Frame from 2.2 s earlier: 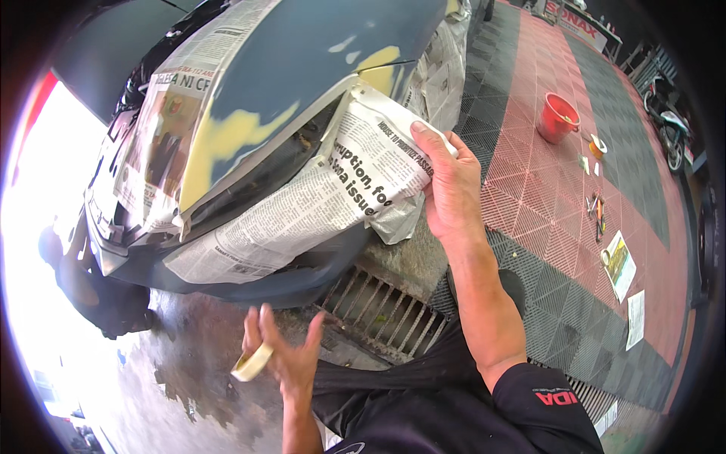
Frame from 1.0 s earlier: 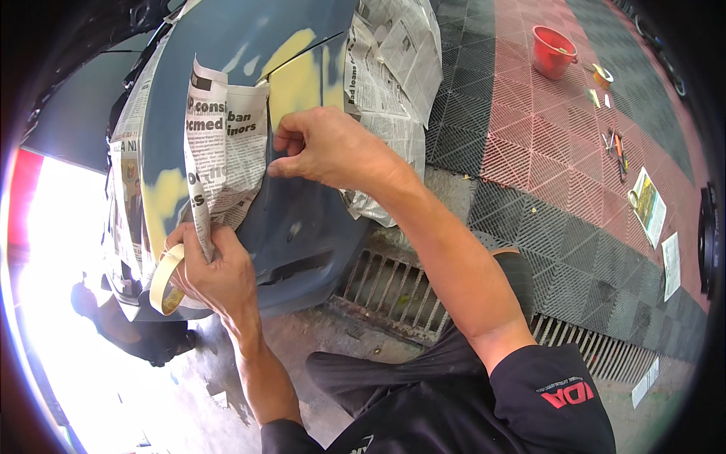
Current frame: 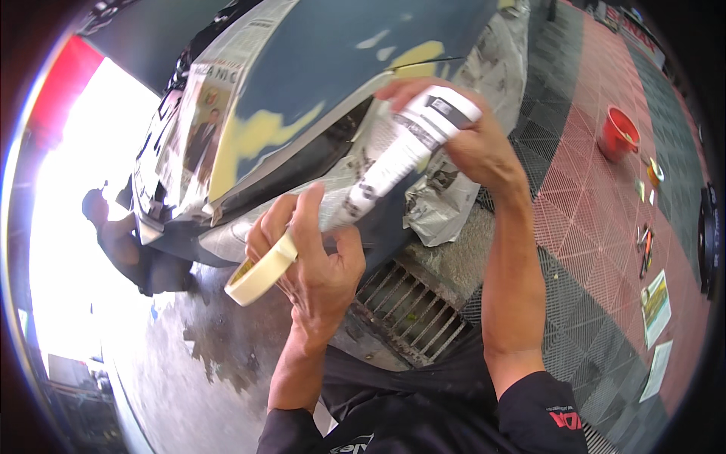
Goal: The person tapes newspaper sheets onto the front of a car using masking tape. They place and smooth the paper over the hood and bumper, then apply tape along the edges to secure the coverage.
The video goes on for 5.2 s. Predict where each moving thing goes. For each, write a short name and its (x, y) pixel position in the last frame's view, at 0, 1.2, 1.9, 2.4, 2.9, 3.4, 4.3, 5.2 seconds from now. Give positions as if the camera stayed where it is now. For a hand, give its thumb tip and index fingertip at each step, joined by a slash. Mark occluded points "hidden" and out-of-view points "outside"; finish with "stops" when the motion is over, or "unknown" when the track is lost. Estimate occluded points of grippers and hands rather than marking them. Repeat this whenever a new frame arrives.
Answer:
masking tape roll: (260, 271) (281, 243) (253, 182) (277, 198) (273, 178) (271, 183) (216, 311) (161, 269)
large newspaper sheet: (357, 187) (344, 169) (337, 158) (342, 154) (346, 135) (344, 132) (279, 230) (253, 215)
left hand: (328, 220)/(317, 189) (365, 225)/(344, 172) (330, 174)/(311, 190) (347, 179)/(330, 136) (334, 171)/(328, 124) (341, 160)/(327, 131) (255, 284)/(246, 264) (189, 263)/(200, 266)
right hand: (407, 117)/(389, 106) (375, 116)/(369, 99) (369, 130)/(344, 110) (358, 131)/(350, 116) (382, 98)/(386, 81) (368, 102)/(371, 89) (349, 148)/(345, 132) (326, 176)/(335, 161)

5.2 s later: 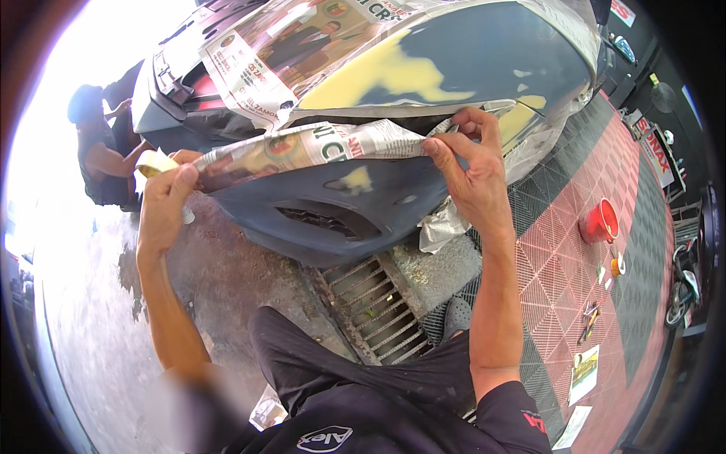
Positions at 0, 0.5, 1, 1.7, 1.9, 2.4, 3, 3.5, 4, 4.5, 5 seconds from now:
masking tape roll: (155, 166) (144, 183) (201, 149) (168, 129) (140, 138) (310, 160) (336, 151) (229, 141) (230, 133) stops
large newspaper sheet: (312, 148) (321, 147) (349, 141) (327, 138) (331, 138) (363, 137) (315, 135) (315, 135) (338, 134) (326, 134) (346, 132)
left hand: (197, 171)/(203, 180) (230, 138)/(211, 122) (268, 140)/(258, 137) (257, 121)/(222, 86) (229, 113)/(180, 77) (331, 191)/(329, 144) (345, 201)/(374, 140) (283, 139)/(271, 134) (290, 118)/(276, 116) (291, 117)/(278, 119) (276, 130)/(274, 119)
right hand: (423, 149)/(431, 140) (418, 129)/(430, 132) (410, 144)/(432, 126) (413, 134)/(452, 134) (414, 134)/(442, 142) (410, 130)/(425, 130) (387, 156)/(393, 147) (400, 128)/(405, 130) (398, 122)/(420, 117) (348, 124)/(400, 126) (289, 118)/(387, 121)

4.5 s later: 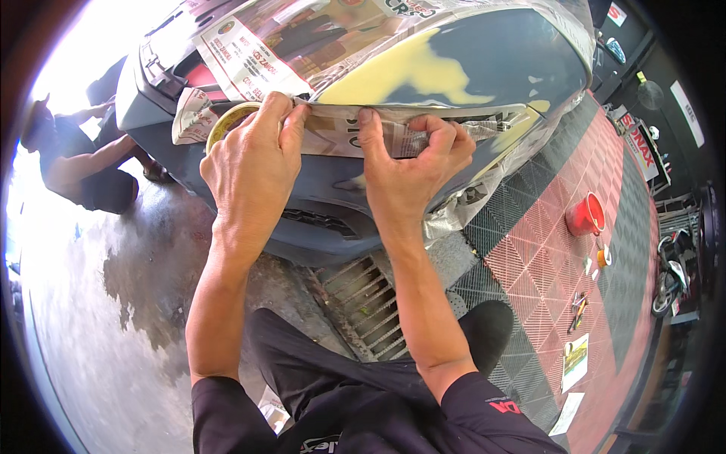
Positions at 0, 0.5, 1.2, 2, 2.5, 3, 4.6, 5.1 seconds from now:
masking tape roll: (233, 126) (231, 131) (346, 168) (439, 104) (434, 107) (454, 82) (468, 97) (500, 109)
large newspaper sheet: (340, 132) (356, 130) (412, 138) (456, 97) (458, 109) (465, 100) (453, 110) (438, 125)
left hand: (300, 112)/(284, 113) (280, 126)/(277, 114) (385, 188)/(400, 159) (445, 118)/(478, 106) (449, 119)/(477, 98) (471, 111)/(472, 101) (451, 122)/(504, 102) (470, 142)/(531, 98)
right hand: (360, 122)/(414, 126) (296, 113)/(402, 121) (475, 134)/(485, 126) (471, 120)/(493, 111) (479, 118)/(501, 108) (487, 116)/(508, 101) (500, 108)/(506, 100) (504, 136)/(507, 123)

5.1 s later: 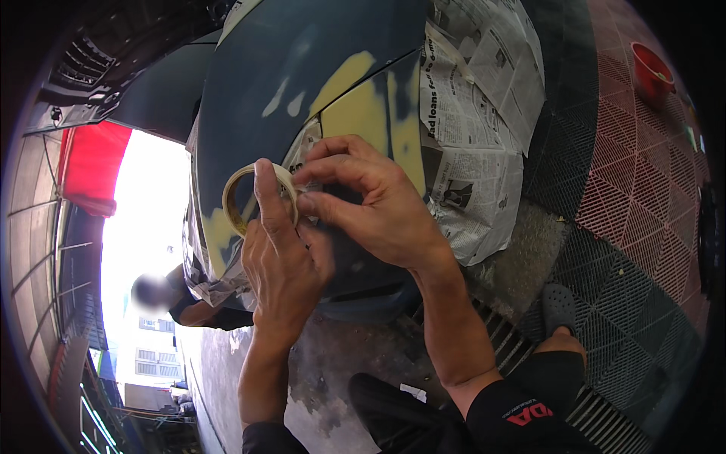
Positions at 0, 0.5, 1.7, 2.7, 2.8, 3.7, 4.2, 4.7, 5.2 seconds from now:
masking tape roll: (259, 199) (266, 239) (265, 231) (233, 280) (233, 277) (271, 318) (257, 289) (252, 295) (247, 302)
left hand: (301, 222)/(255, 158) (305, 248)/(294, 184) (315, 248)/(291, 189) (262, 251)/(262, 262) (263, 249)/(261, 257) (287, 333)/(254, 312) (286, 276)/(275, 267) (271, 242)/(273, 252) (273, 292)/(242, 284)
right hand: (307, 193)/(302, 175) (315, 142)/(314, 134) (302, 169)/(303, 145) (286, 197)/(300, 148) (279, 210)/(303, 151) (301, 274)/(294, 227) (302, 253)/(297, 242) (276, 231)/(305, 176) (294, 227)/(365, 167)

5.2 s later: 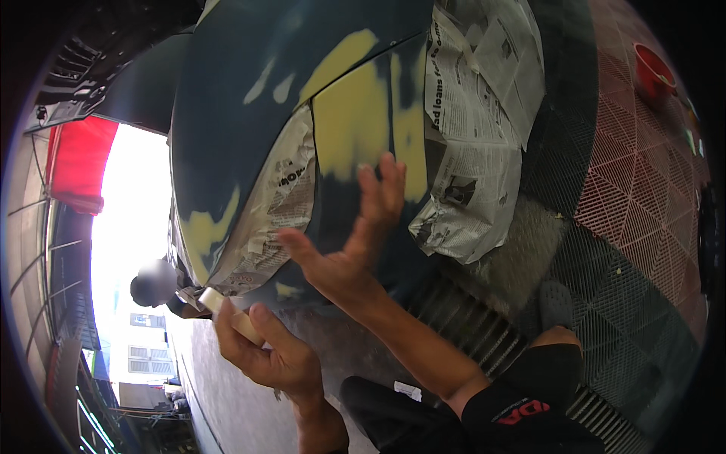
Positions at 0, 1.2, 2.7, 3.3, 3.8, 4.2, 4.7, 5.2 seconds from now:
masking tape roll: (230, 317) (221, 231) outside (416, 438) (388, 444) (362, 448) (315, 418) (312, 405)
narrow newspaper piece: hidden hidden (404, 429) (404, 420) (361, 419) (346, 402) (328, 386) (387, 391)
left hand: (258, 305)/(223, 298) (291, 172)/(277, 155) (422, 438)/(421, 438) (424, 414)/(406, 423) (386, 433)/(382, 425) (366, 438)/(363, 433) (353, 418)/(336, 406) (351, 406)/(346, 402)
right hand: (279, 231)/(360, 163) (501, 112)/(490, 83) (413, 384)/(416, 368) (391, 399)/(396, 400) (367, 415)/(368, 404) (359, 403)/(367, 399) (372, 400)/(362, 401) (386, 391)/(383, 383)

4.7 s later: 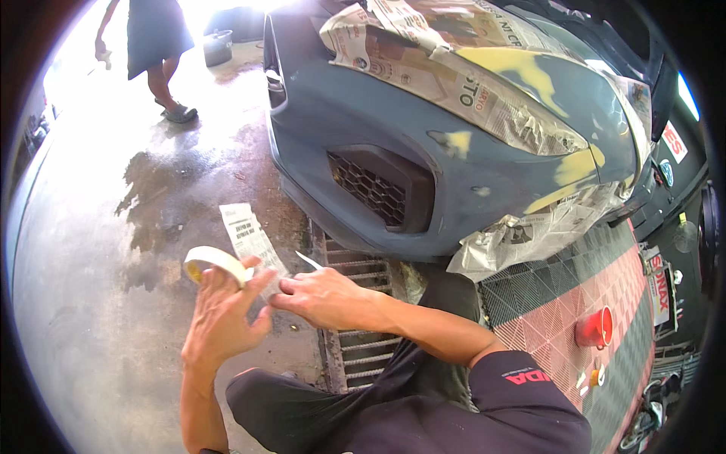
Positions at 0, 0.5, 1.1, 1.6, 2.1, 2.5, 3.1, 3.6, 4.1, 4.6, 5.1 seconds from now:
masking tape roll: (216, 267) (235, 248) (251, 232) (285, 257) (301, 267) (304, 278) (476, 319) (587, 333) (613, 369) hidden hidden
narrow newspaper piece: (255, 247) (329, 310) (305, 270) (349, 272) (339, 274) (394, 319) (443, 388) (557, 388) (611, 406) (608, 432) outside
left hand: (261, 308)/(266, 276) (280, 292)/(280, 282) (303, 279)/(299, 248) (325, 316)/(316, 264) (329, 325)/(326, 297) (325, 319)/(318, 310) (427, 359)/(418, 347) (563, 386)/(580, 370) (606, 391)/(599, 386) (612, 427)/(604, 428) outside
right hand: (294, 307)/(278, 298) (336, 309)/(336, 298) (323, 295)/(325, 287) (339, 292)/(338, 286) (347, 318)/(349, 309) (374, 326)/(374, 313) (465, 317)/(459, 312) (558, 404)/(557, 397) (616, 423)/(614, 420) outside outside

